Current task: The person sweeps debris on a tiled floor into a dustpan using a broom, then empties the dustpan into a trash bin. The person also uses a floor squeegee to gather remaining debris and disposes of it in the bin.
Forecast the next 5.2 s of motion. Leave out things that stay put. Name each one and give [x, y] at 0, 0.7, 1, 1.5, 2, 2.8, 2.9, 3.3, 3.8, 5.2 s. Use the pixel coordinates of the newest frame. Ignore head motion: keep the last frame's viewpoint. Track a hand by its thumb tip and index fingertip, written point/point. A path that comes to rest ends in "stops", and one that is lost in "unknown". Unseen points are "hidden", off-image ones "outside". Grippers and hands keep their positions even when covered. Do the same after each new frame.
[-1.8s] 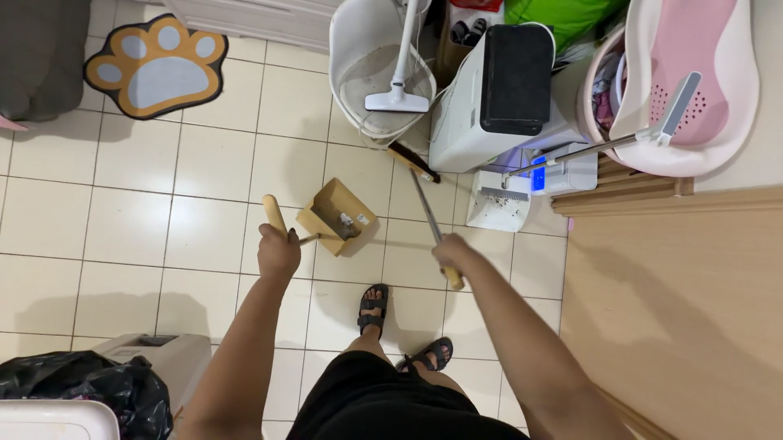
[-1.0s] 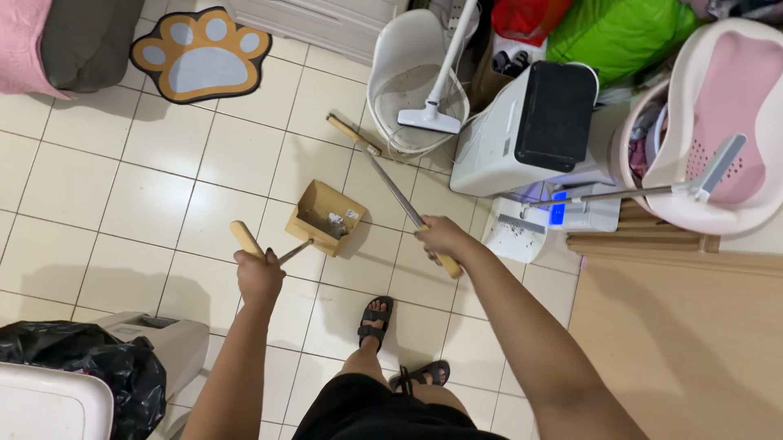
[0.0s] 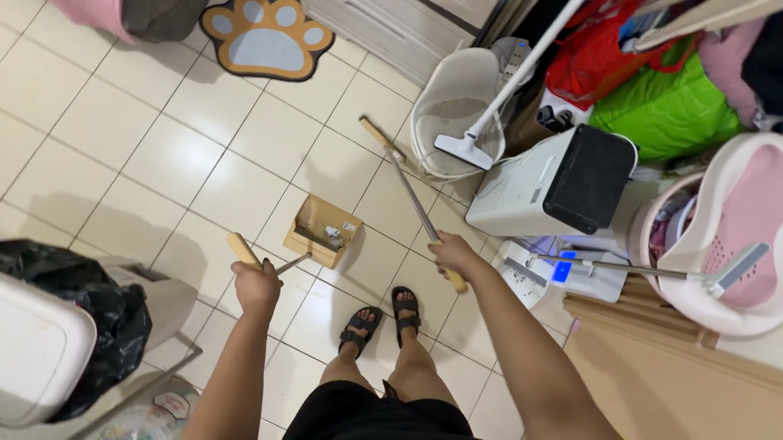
broom with metal pole and yellow grip: [414, 199] [280, 219] [291, 166] [212, 237] [221, 230] [217, 215] [220, 188] [163, 161] [144, 247] [82, 214]
yellow long-handled dustpan: [318, 237] [167, 266] [117, 272] [138, 304] [144, 323] [125, 322] [121, 318] [115, 313] [114, 307] [89, 282]
left hand: [267, 263]/[252, 271] [93, 315]/[81, 328] [69, 321]/[56, 336] [99, 345]/[89, 364] [114, 373]/[106, 389] [97, 385]/[90, 401] [96, 387]/[92, 402] [100, 379]/[99, 397] [102, 368]/[101, 387] [105, 305]/[112, 318]
right hand: [430, 248]/[436, 231] [339, 278]/[342, 276] [319, 197]/[327, 198] [247, 249]/[250, 247] [266, 241]/[269, 229] [258, 223]/[263, 214] [251, 201]/[258, 199] [196, 174]/[203, 175] [189, 220]/[194, 221] [152, 177]/[150, 181]

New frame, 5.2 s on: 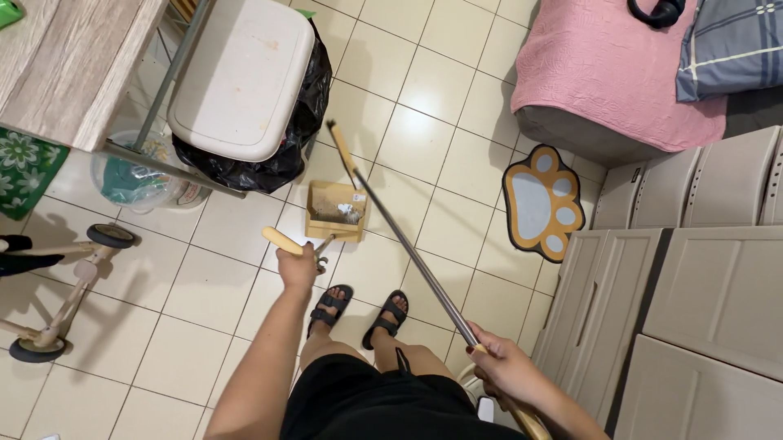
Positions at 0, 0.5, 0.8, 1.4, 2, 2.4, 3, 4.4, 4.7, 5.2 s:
broom with metal pole and yellow grip: [410, 251] [404, 297] [422, 311] [410, 283] [418, 330] [448, 323] [399, 289] [427, 278] [413, 299] [426, 322]
yellow long-handled dustpan: [333, 218] [349, 209] stops
left hand: [311, 243]/[297, 247] [348, 293]/[341, 295] [351, 286]/[350, 291] [353, 282]/[356, 287] [356, 278]/[356, 280] [353, 274]/[355, 278] [355, 272]/[358, 277] [352, 271]/[354, 274] stops
right hand: [465, 352]/[456, 323] [451, 374]/[447, 356] [479, 395]/[464, 379] [442, 360]/[438, 338] [458, 401]/[454, 383] [493, 417]/[482, 397] [427, 359]/[426, 339] [460, 373]/[456, 344] [443, 368]/[442, 348] [459, 392]/[457, 371]

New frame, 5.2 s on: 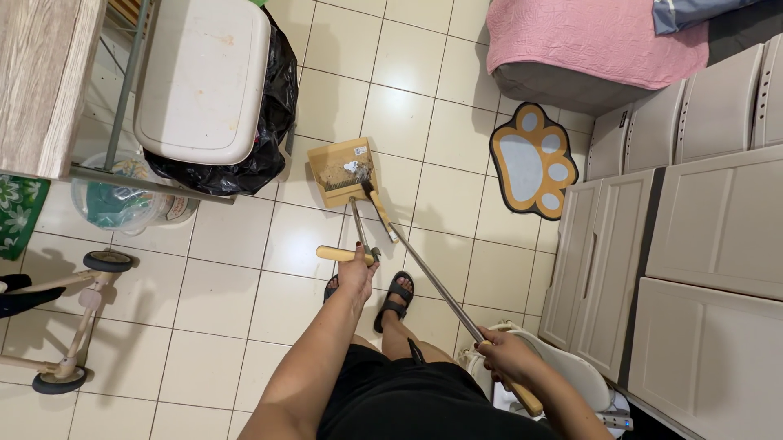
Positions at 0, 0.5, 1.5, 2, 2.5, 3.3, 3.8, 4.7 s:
broom with metal pole and yellow grip: [440, 287] [454, 283] [597, 237] [541, 139] [451, 135] [442, 105] [476, 88] [467, 104]
yellow long-handled dustpan: [345, 182] [344, 183] [347, 207] [372, 213] [380, 222] [394, 215] [496, 175] [483, 196]
left hand: [360, 246]/[363, 249] [362, 244]/[365, 248] [344, 228]/[350, 232] [363, 236]/[368, 240] [407, 239]/[384, 245] [429, 241]/[420, 238] [510, 188]/[488, 184] [520, 198]/[510, 206]
right hand: [481, 347]/[476, 329] [490, 327]/[485, 325] [667, 277]/[646, 266] [587, 162]/[585, 161] [483, 130]/[480, 141] [458, 81]/[456, 79] [477, 78]/[468, 75] [472, 83]/[464, 81]

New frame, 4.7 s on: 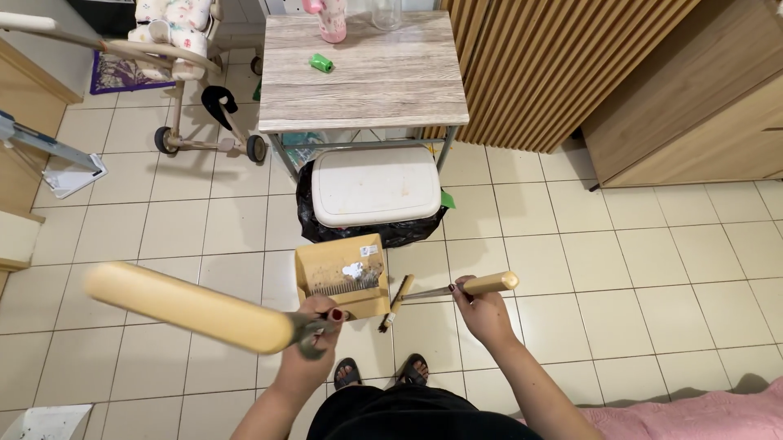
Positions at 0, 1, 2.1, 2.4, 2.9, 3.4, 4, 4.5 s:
broom with metal pole and yellow grip: [438, 292] [436, 252] [422, 212] [409, 199] [400, 188] [407, 196] [419, 169] [427, 176]
yellow long-handled dustpan: [339, 287] [361, 211] [247, 169] [226, 184] [243, 193] [313, 172] [335, 189] [335, 61]
left hand: [339, 316]/[336, 313] [373, 231]/[359, 222] [183, 155]/[174, 145] [155, 169]/[148, 158] [188, 163]/[183, 150] [323, 103]/[311, 91] [345, 97]/[336, 87] [346, 82]/[339, 69]
right hand: [454, 290]/[458, 286] [441, 251]/[445, 249] [431, 198]/[438, 204] [410, 183]/[421, 194] [404, 174]/[413, 183] [407, 182]/[420, 193] [403, 175]/[412, 183] [411, 183]/[422, 184]

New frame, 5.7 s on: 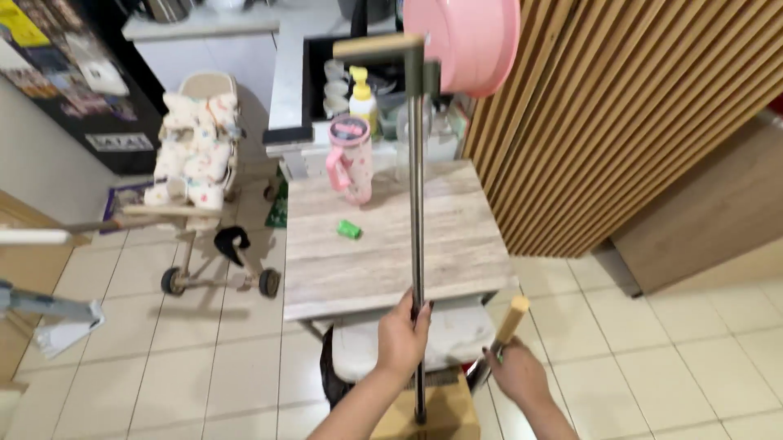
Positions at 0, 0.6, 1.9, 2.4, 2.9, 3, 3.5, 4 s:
broom with metal pole and yellow grip: [495, 350] [495, 369] [496, 364] [441, 356] [453, 347] [456, 347] [459, 350] [470, 368]
yellow long-handled dustpan: [421, 397] [413, 418] [410, 380] [401, 376] [400, 393] [398, 389] [365, 402] [370, 407]
left hand: [425, 306]/[416, 289] [419, 306]/[415, 299] [408, 337]/[404, 331] [399, 338]/[393, 332] [394, 343]/[389, 337] [393, 344]/[389, 337] [367, 350]/[368, 340] [373, 351]/[375, 343]
right hand: [486, 354]/[497, 350] [492, 363]/[507, 362] [497, 357]/[502, 354] [429, 374]/[435, 371] [446, 350]/[447, 349] [448, 349]/[447, 347] [452, 353]/[451, 347] [460, 350]/[458, 342]

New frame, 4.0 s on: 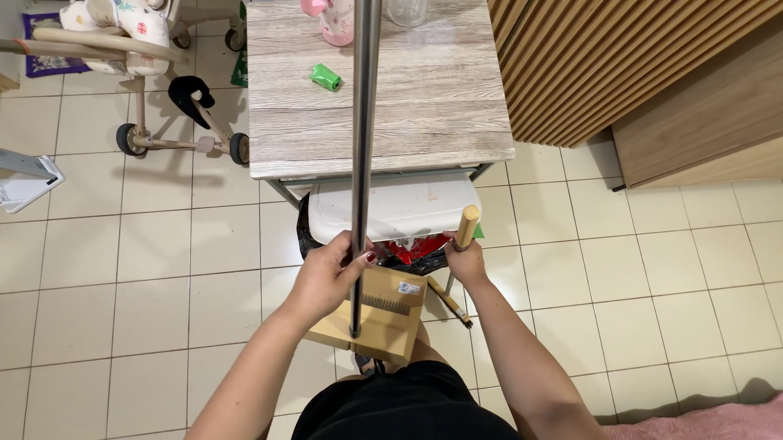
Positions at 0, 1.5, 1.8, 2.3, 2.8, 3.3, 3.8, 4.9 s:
broom with metal pole and yellow grip: [458, 259] [481, 291] [501, 308] [515, 324] [531, 344] [494, 389] [479, 426] [149, 421]
yellow long-handled dustpan: [367, 314] [399, 300] [395, 345] [383, 386] [385, 409] [354, 399] [356, 406] outside
left hand: [366, 257]/[367, 248] [401, 254]/[395, 245] [393, 286]/[387, 273] [363, 337]/[358, 329] [362, 391]/[351, 374] [341, 429]/[335, 426] [347, 437]/[339, 423] outside
right hand: [448, 243]/[445, 234] [478, 276]/[473, 259] [505, 287]/[499, 270] [516, 302]/[508, 284] [536, 339]/[535, 340] [523, 384]/[514, 390] [497, 430]/[487, 431] outside/[180, 401]

